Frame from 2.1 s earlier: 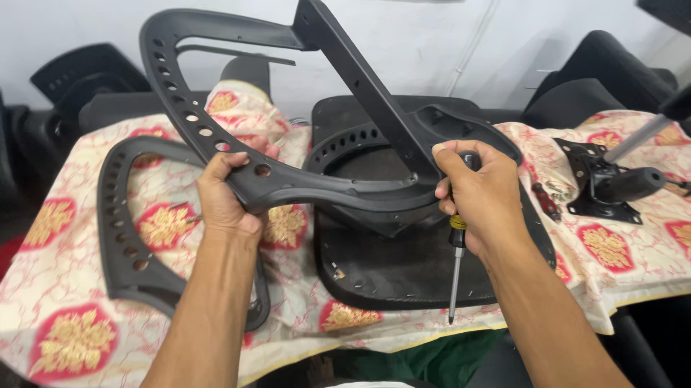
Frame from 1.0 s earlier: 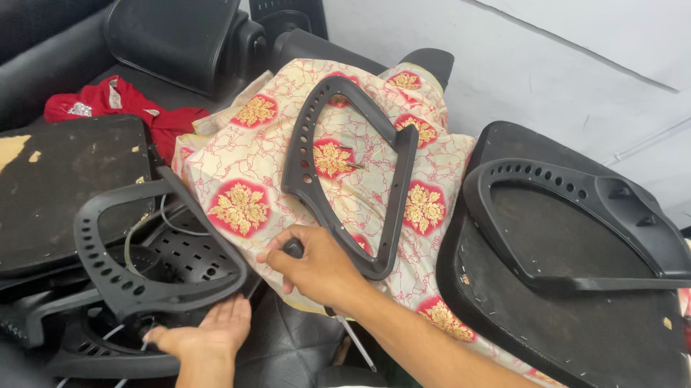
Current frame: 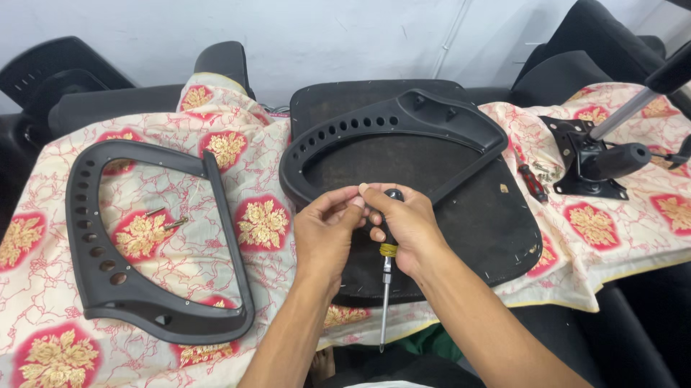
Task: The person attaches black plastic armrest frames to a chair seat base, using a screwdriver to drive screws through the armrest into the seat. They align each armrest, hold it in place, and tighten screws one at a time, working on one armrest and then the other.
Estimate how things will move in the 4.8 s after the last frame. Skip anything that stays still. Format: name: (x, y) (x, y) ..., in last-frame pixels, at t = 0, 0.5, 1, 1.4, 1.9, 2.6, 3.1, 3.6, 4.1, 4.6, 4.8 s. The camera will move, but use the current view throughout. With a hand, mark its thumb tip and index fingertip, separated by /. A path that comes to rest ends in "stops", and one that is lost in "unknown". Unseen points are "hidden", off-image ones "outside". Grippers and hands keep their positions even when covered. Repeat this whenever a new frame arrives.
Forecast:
black plastic armrest frame: (402, 119) (402, 119) (413, 126) (409, 120) (413, 142) stops
black and yellow screwdriver: (388, 257) (424, 231) (483, 209) (489, 226) (466, 227) (488, 165) (492, 147) (507, 141) stops
small metal screw: (362, 202) (402, 164) hidden hidden hidden hidden (421, 174) (436, 174) (439, 174) stops
left hand: (362, 200)/(361, 190) (403, 167)/(400, 162) (441, 166)/(431, 169) (460, 183)/(448, 172) (394, 195)/(382, 195) (444, 179)/(443, 180) (428, 171)/(432, 168) (429, 172)/(432, 174) (434, 173)/(437, 174) stops
right hand: (363, 189)/(363, 191) (409, 158)/(407, 171) (447, 154)/(448, 164) (447, 161)/(451, 170) (412, 187)/(420, 202) (496, 116)/(497, 113) (512, 125)/(544, 114) (528, 118)/(564, 105) stops

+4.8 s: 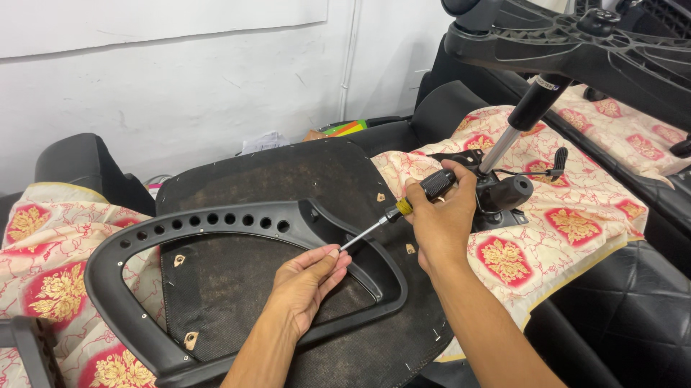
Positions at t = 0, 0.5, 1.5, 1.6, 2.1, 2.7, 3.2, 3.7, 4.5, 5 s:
black and yellow screwdriver: (399, 209) (402, 212) (408, 210) (417, 205) (403, 201) (369, 220) (364, 219) stops
small metal screw: (339, 250) (342, 250) (349, 246) (352, 242) (349, 242) (345, 262) stops
left hand: (333, 252)/(338, 249) (336, 252)/(341, 249) (345, 252)/(344, 251) (342, 248)/(343, 251) (316, 257)/(323, 260) (333, 259)/(337, 264) stops
right hand: (410, 183)/(442, 164) (413, 185)/(445, 166) (422, 186)/(455, 166) (432, 179)/(469, 158) (413, 177)/(452, 144) (366, 193)/(399, 156) (359, 192)/(389, 155) (352, 195)/(380, 157) (356, 197)/(386, 161) (354, 199)/(382, 163)

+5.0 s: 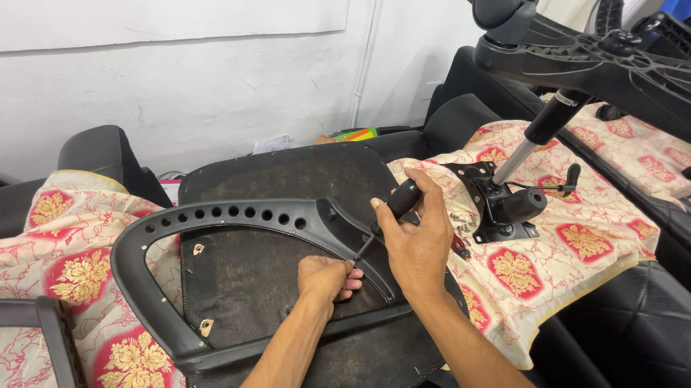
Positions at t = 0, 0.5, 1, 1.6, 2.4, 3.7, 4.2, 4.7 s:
black and yellow screwdriver: (380, 224) (381, 224) (381, 223) (376, 223) (379, 231) (367, 254) (365, 245) (359, 232)
right hand: (375, 202)/(405, 168) (377, 203)/(406, 169) (384, 192)/(406, 169) (381, 193)/(386, 171) (385, 199)/(390, 181) (356, 244)/(369, 221) (364, 238)/(374, 214) (352, 218)/(371, 201)

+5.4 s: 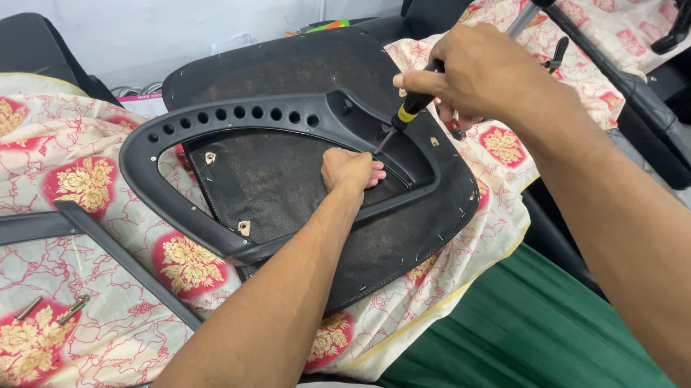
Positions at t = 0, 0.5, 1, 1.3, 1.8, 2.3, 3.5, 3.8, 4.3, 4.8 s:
black plastic armrest frame: (325, 122) (330, 122) (331, 126) (330, 125) (328, 125) (337, 132) (350, 137) (351, 133) (343, 120) (340, 123)
black and yellow screwdriver: (405, 115) (416, 120) (408, 122) (408, 124) (411, 122) (456, 106) (477, 136) (483, 131) (476, 124) (474, 117)
black chair seat base: (318, 162) (318, 162) (318, 162) (318, 162) (318, 162) (318, 162) (355, 183) (358, 180) (346, 178) (341, 176)
left hand: (364, 158)/(371, 160) (364, 155)/(371, 160) (365, 157)/(370, 162) (366, 156)/(370, 162) (363, 158)/(367, 165) (369, 162)/(374, 169) (149, 189)/(228, 190) (154, 178)/(232, 180) (162, 163)/(182, 154) (152, 178)/(199, 162)
right hand: (412, 84)/(448, 98) (420, 97)/(470, 119) (403, 86)/(459, 117) (404, 100)/(453, 128) (411, 83)/(462, 127) (497, 69)/(500, 110) (461, 157)/(476, 170) (464, 146)/(461, 155) (449, 146)/(457, 156) (448, 137)/(459, 149)

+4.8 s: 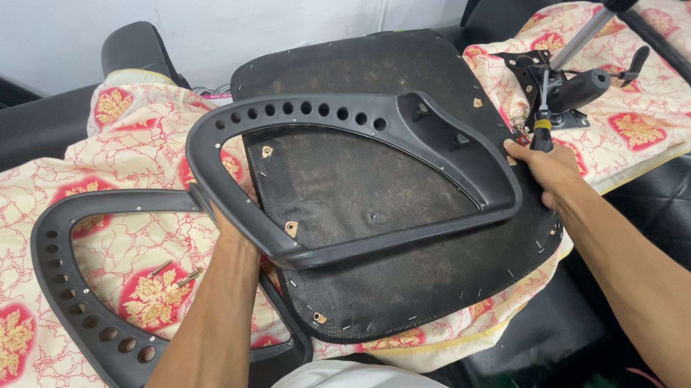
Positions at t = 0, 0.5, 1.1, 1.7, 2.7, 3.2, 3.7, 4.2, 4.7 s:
black plastic armrest frame: (392, 126) (397, 129) (387, 137) (349, 160) (206, 179) (205, 237) (269, 186) stops
black plastic armrest frame: (155, 364) (155, 364) (155, 364) (155, 364) outside outside (229, 177) (322, 140) (289, 144)
black and yellow screwdriver: (542, 125) (530, 139) (503, 143) (457, 157) (334, 153) (294, 209) (474, 177) (514, 170) (493, 137)
left hand: (210, 171)/(252, 158) (240, 154)/(260, 157) (220, 173)/(241, 185) (159, 254)/(155, 265) outside/(66, 269) (119, 160)/(177, 223) (409, 126)/(377, 179) (435, 205)/(391, 221) (408, 166)/(414, 163)
right hand: (509, 145)/(520, 159) (500, 158)/(512, 167) (461, 177)/(484, 177) (414, 207)/(433, 192) (289, 205)/(312, 194) (261, 236)/(275, 247) (450, 183)/(432, 203) (523, 176)/(515, 188) (493, 122)/(510, 125)

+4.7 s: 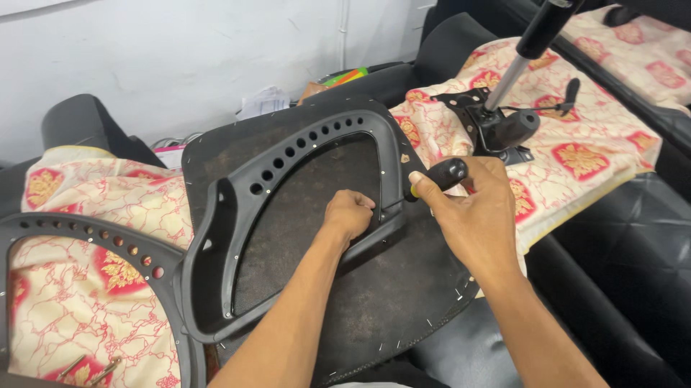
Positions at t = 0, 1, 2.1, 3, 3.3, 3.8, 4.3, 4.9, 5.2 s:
black and yellow screwdriver: (416, 191) (411, 179) (417, 181) (402, 177) (410, 179) stops
left hand: (367, 208)/(373, 204) (379, 211)/(382, 211) (380, 210)/(382, 210) (373, 209)/(380, 209) (376, 207)/(380, 209) (374, 211)/(381, 209) (382, 206)/(381, 208) stops
right hand: (413, 178)/(430, 179) (408, 165)/(425, 168) (416, 166)/(430, 173) (414, 154)/(409, 124) (425, 153)/(431, 132) (427, 154)/(429, 122) (431, 155)/(431, 130) (431, 146)/(443, 125) (424, 145)/(436, 130)

